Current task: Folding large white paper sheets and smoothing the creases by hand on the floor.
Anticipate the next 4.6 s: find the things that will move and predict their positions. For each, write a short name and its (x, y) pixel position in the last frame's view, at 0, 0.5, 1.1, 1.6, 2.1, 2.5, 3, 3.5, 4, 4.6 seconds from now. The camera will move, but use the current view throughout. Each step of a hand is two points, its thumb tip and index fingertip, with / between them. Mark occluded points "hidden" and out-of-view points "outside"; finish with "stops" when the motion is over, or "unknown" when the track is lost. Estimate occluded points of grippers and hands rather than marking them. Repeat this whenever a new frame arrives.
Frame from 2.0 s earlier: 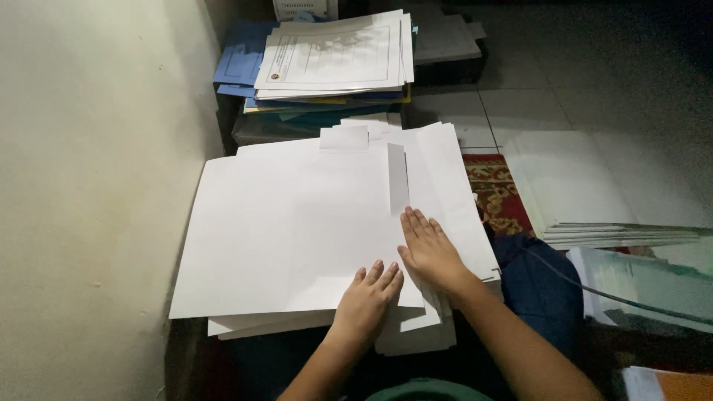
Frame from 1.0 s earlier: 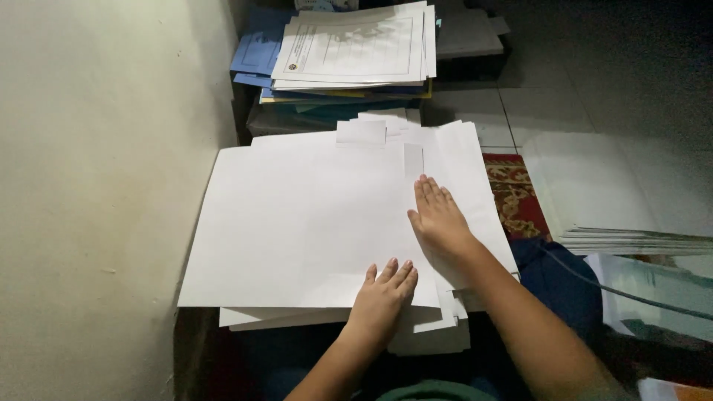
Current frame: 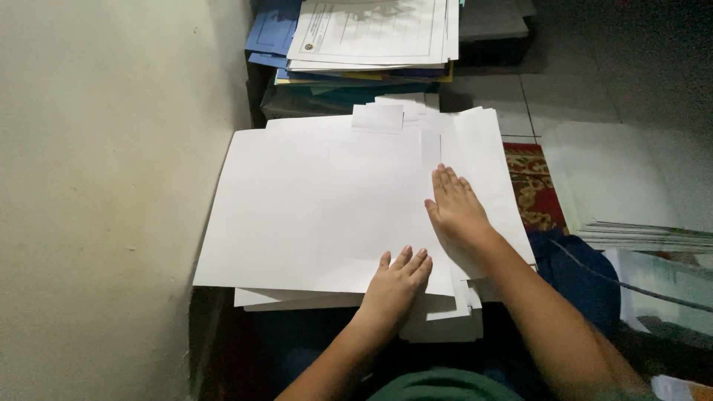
white paper folder sheet with printed cover: (330, 208) (330, 208) (327, 206) (333, 204) (335, 200) (334, 196) (331, 201) (403, 218) (388, 201) (372, 202)
left hand: (416, 283)/(429, 259) (411, 290)/(429, 260) (422, 286)/(429, 263) (427, 272)/(431, 260) (408, 303)/(435, 248) (425, 272)/(439, 247) (402, 276)/(429, 252) (385, 284)/(404, 268) (304, 179)/(288, 170) (382, 183)/(370, 162)
right hand: (428, 200)/(435, 172) (423, 158)/(433, 133) (421, 149)/(430, 125) (420, 146)/(430, 121) (420, 144)/(427, 116) (424, 218)/(434, 177) (440, 138)/(437, 132) (547, 178)/(542, 190) (468, 188)/(482, 171) (409, 208)/(418, 185)

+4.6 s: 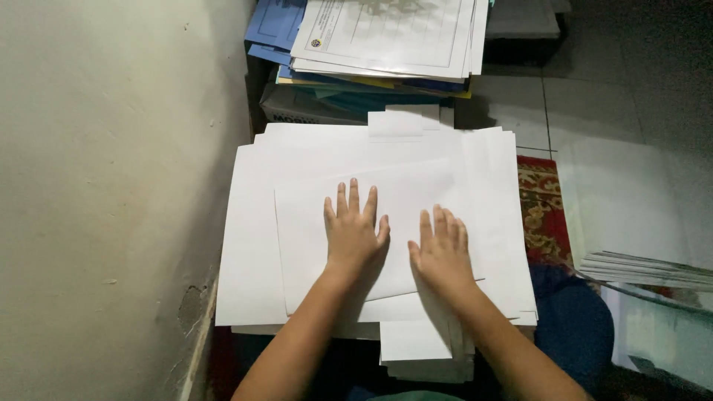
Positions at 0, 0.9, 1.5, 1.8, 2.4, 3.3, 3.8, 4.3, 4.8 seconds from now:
left hand: (385, 217)/(374, 191) (368, 210)/(343, 184) (347, 203)/(332, 181) (309, 221)/(290, 201) (368, 195)/(365, 170) (321, 230)/(298, 207) (355, 175)/(349, 153) (304, 224)/(280, 203) (347, 251)/(330, 219)
right hand: (411, 242)/(423, 216) (428, 216)/(446, 189) (388, 186)/(405, 158) (427, 205)/(442, 179) (371, 204)/(369, 173) (437, 224)/(457, 196) (375, 181)/(379, 154) (436, 210)/(457, 182) (408, 241)/(421, 207)

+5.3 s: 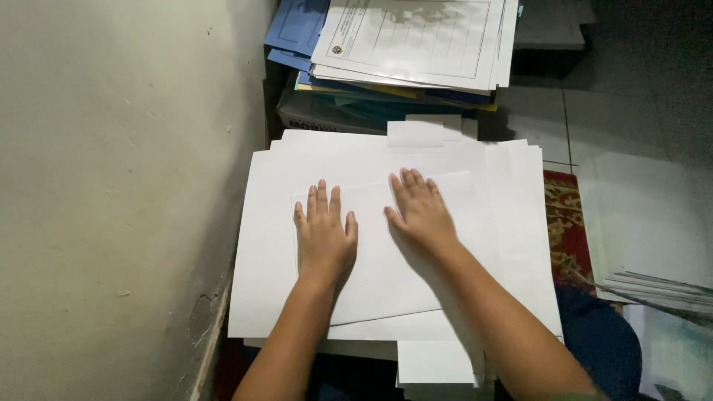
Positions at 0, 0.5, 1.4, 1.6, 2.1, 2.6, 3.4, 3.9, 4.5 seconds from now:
white paper folder sheet with printed cover: (390, 247) (400, 265) (394, 313) (376, 305) (382, 250) (447, 58) (457, 130) stops
left hand: (351, 213)/(339, 190) (342, 215)/(329, 193) (418, 299)/(434, 274) (387, 291)/(398, 263) (336, 262)/(347, 287) (367, 267)/(389, 265) (384, 276)/(390, 264) (399, 298)/(404, 288) (408, 312)/(411, 283)
right hand: (384, 211)/(392, 178) (464, 262)/(481, 237) (494, 256)/(488, 249) (512, 262)/(501, 251) (472, 281)/(492, 257) (513, 113)/(518, 96) (450, 371)/(453, 347) (455, 362)/(451, 355) (449, 310)/(449, 287)

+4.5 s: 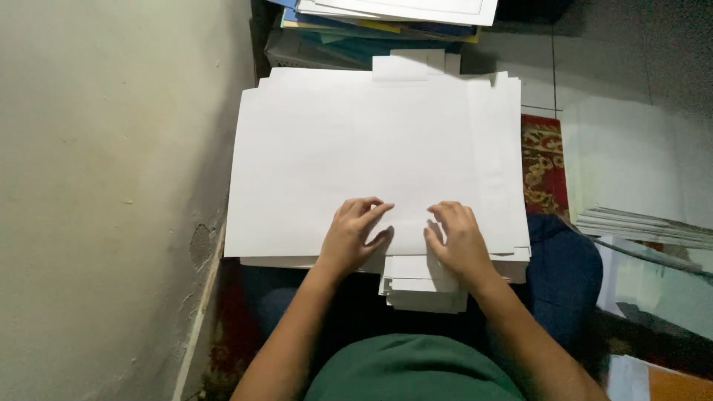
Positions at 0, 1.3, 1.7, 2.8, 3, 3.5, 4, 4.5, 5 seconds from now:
white paper folder sheet with flaps: (373, 167) (372, 171) (373, 176) (376, 175) (376, 175) (371, 172) (362, 153) (294, 165) (300, 167)
left hand: (390, 231)/(393, 206) (387, 218)/(378, 184) (381, 215)/(373, 182) (388, 216)/(375, 189) (414, 246)/(414, 213) (403, 253)/(432, 231) (404, 243)/(413, 242) (381, 260)/(399, 243) (394, 257)/(410, 245)
right hand: (428, 230)/(428, 210) (413, 219)/(416, 185) (405, 217)/(408, 184) (416, 215)/(419, 187) (466, 217)/(478, 190) (497, 207)/(504, 192) (472, 219)/(476, 197) (425, 225)/(432, 177) (438, 225)/(461, 179)

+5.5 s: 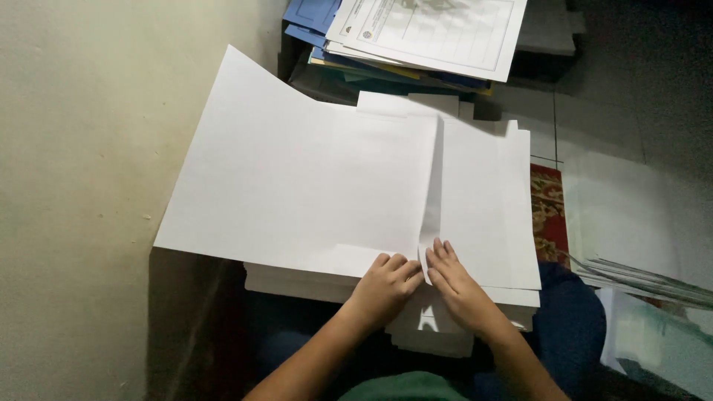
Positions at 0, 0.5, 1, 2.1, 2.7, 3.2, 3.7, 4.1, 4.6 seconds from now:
white paper folder sheet with flaps: (315, 187) (318, 191) (317, 188) (315, 189) (316, 187) (314, 186) (317, 186) (333, 191) (424, 211)
left hand: (410, 277)/(417, 275) (408, 289)/(423, 276) (413, 286)/(424, 260) (408, 288)/(422, 264) (413, 287)/(422, 264) (412, 287)/(422, 264) (412, 282)/(424, 264) (418, 285)/(438, 275) (367, 293)/(375, 287)
right hand: (430, 270)/(433, 241) (429, 262)/(431, 231) (424, 237)/(434, 205) (428, 158)/(438, 133) (426, 180)/(437, 154) (427, 211)/(438, 182) (430, 154)/(441, 128) (496, 207)/(496, 185) (557, 216)/(543, 202)

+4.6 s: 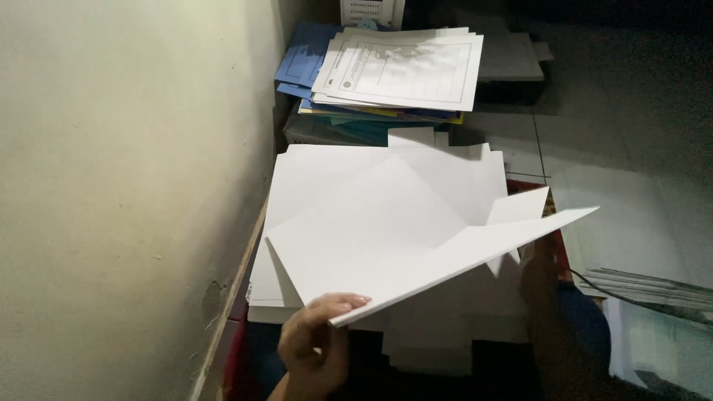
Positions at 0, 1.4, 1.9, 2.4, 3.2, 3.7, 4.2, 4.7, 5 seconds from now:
white paper folder sheet with flaps: (407, 239) (390, 234) stops
left hand: (342, 314)/(349, 308) (392, 216)/(392, 193) (390, 213)/(385, 189) (392, 212)/(384, 189) (391, 212)/(384, 187) (339, 211)/(322, 193) (384, 257)/(367, 231) (373, 217)/(371, 195) (365, 211)/(362, 189)
right hand: (542, 234)/(529, 222) (396, 243)/(396, 215) (435, 202)/(451, 181) (446, 206)/(458, 184) (399, 215)/(407, 188) (434, 198)/(451, 177) (417, 262)/(428, 234) (395, 219)/(401, 194) (380, 207)/(380, 183)

